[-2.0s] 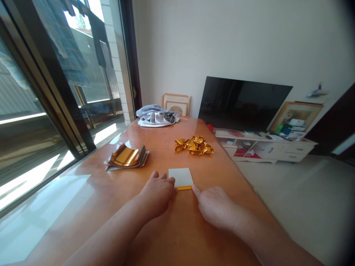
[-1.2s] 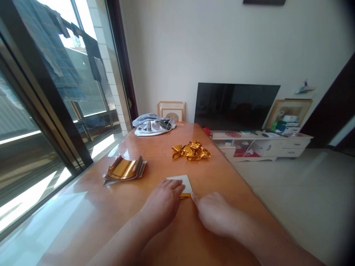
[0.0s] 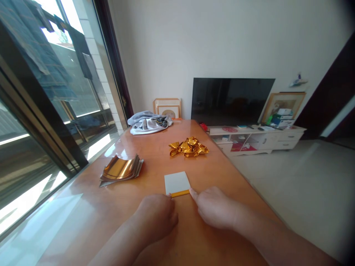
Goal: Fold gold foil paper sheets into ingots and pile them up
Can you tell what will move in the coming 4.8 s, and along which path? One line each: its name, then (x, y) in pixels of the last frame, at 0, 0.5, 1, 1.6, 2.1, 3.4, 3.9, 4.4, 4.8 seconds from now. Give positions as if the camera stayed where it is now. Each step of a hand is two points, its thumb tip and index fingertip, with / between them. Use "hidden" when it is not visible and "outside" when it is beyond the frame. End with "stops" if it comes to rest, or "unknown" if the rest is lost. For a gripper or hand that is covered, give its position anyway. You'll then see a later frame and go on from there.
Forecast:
gold foil paper sheet with pale backing: (177, 184) (177, 183) (179, 185) (184, 188) (189, 201) (187, 199) (189, 205) (184, 204) (185, 205)
left hand: (175, 209)/(170, 216) (165, 185)/(163, 192) (174, 195)/(172, 188) (171, 190)/(172, 195) (175, 189)/(181, 192) (171, 190)/(175, 189) (173, 194)/(177, 199) (168, 202)/(176, 205) (171, 203)/(179, 203)
right hand: (202, 206)/(189, 189) (196, 198)/(192, 195) (195, 183)/(192, 186) (196, 172)/(195, 175) (192, 174)/(186, 175) (188, 185)/(191, 184) (196, 187)/(193, 186) (193, 214)/(189, 205) (200, 222)/(195, 208)

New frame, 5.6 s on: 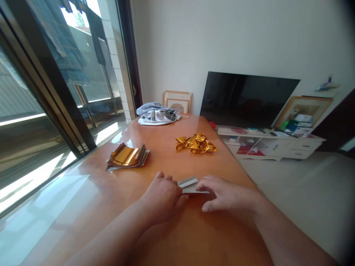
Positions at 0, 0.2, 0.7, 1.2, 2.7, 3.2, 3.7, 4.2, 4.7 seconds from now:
gold foil paper sheet with pale backing: (191, 187) (189, 184) (188, 186) (190, 187) (185, 187) (185, 187) (186, 188) (186, 188) (185, 190)
left hand: (188, 196)/(177, 201) (188, 191)/(177, 201) (177, 189)/(185, 180) (182, 191)/(183, 195) (187, 215)/(185, 203) (188, 219)/(185, 200) (187, 218)/(185, 207) (189, 216)/(188, 205) (171, 182)/(172, 186)
right hand: (205, 212)/(198, 195) (200, 188)/(200, 191) (194, 183)/(197, 184) (196, 183)/(199, 184) (195, 199)/(192, 189) (195, 201)/(192, 191) (195, 199)/(193, 191) (194, 200)/(192, 191) (193, 203)/(188, 190)

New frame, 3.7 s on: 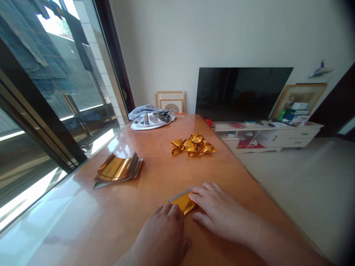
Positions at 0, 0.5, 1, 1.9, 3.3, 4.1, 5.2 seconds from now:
left hand: (187, 240)/(185, 225) (189, 238)/(187, 223) (167, 196)/(168, 200) (170, 199)/(170, 202) (166, 201)/(170, 202) (166, 200)/(170, 202) (170, 203)/(180, 197)
right hand: (195, 216)/(192, 204) (194, 217)/(190, 205) (192, 221)/(186, 204) (192, 220)/(187, 205) (182, 224)/(176, 210) (184, 227)/(176, 209) (197, 214)/(193, 203)

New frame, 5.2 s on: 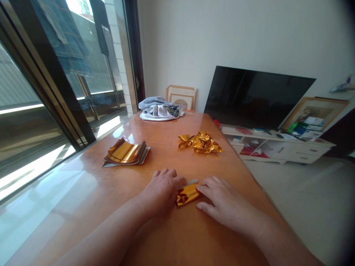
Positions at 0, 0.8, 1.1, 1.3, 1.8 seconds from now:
left hand: (175, 191)/(185, 187) (184, 198)/(183, 201) (185, 197)/(183, 203) stops
right hand: (200, 205)/(196, 195) (200, 206)/(198, 196) (201, 205)/(199, 197) (200, 205)/(198, 196) (196, 187)/(200, 193)

